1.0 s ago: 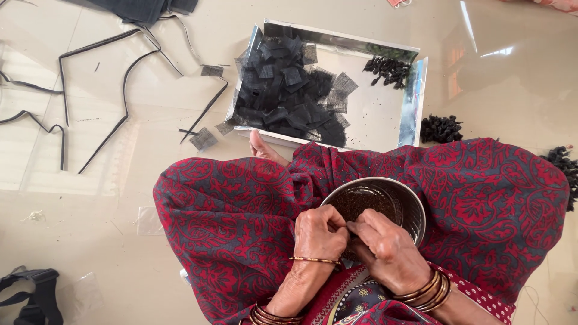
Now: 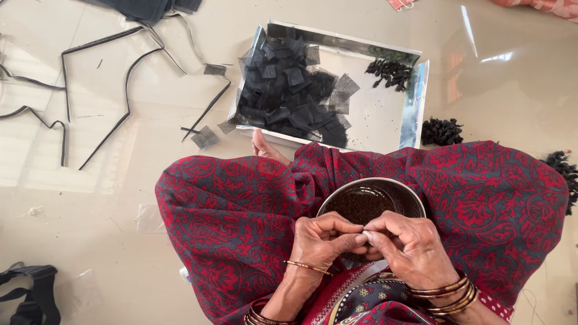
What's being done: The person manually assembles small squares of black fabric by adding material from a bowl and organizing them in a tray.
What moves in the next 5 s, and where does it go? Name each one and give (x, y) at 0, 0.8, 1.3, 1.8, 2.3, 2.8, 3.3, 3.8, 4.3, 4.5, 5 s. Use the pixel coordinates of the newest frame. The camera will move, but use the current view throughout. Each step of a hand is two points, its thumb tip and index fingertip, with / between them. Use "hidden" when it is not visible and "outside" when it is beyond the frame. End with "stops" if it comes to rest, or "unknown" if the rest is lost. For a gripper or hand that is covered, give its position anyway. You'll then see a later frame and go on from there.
small twisted black fabric piece: (364, 235) (362, 255) (374, 256) (367, 260) (365, 260) (362, 261) (366, 260) (367, 261) (368, 262) (366, 255) (364, 256)
left hand: (359, 237)/(359, 230) (357, 254)/(357, 251) (370, 264)/(367, 260) (357, 259)/(357, 258) (363, 279)/(365, 267) (352, 264)/(355, 262) (356, 266)/(362, 262) (364, 268)/(366, 262) (357, 264)/(360, 261) (361, 261)/(363, 249) (355, 259)/(358, 254)
right hand: (370, 234)/(369, 236) (388, 288)/(368, 254) (375, 256)/(379, 262) (392, 287)/(374, 254) (380, 266)/(384, 282) (392, 295)/(365, 259) (379, 268)/(384, 267) (376, 249)/(382, 265) (390, 289)/(373, 260) (387, 273)/(377, 254) (371, 252)/(375, 267)

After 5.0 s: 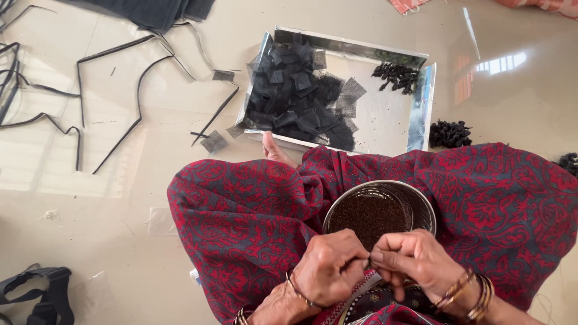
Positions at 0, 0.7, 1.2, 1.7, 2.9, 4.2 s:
left hand: (360, 264)/(362, 259) (363, 260)/(365, 261) (359, 254)/(360, 255) (361, 254)/(361, 254) (355, 258)/(358, 258) (374, 258)/(385, 239)
right hand: (377, 257)/(381, 272) (385, 280)/(374, 250) (371, 267)/(366, 243) (388, 272)/(369, 239) (391, 292)/(368, 257) (390, 240)/(390, 251)

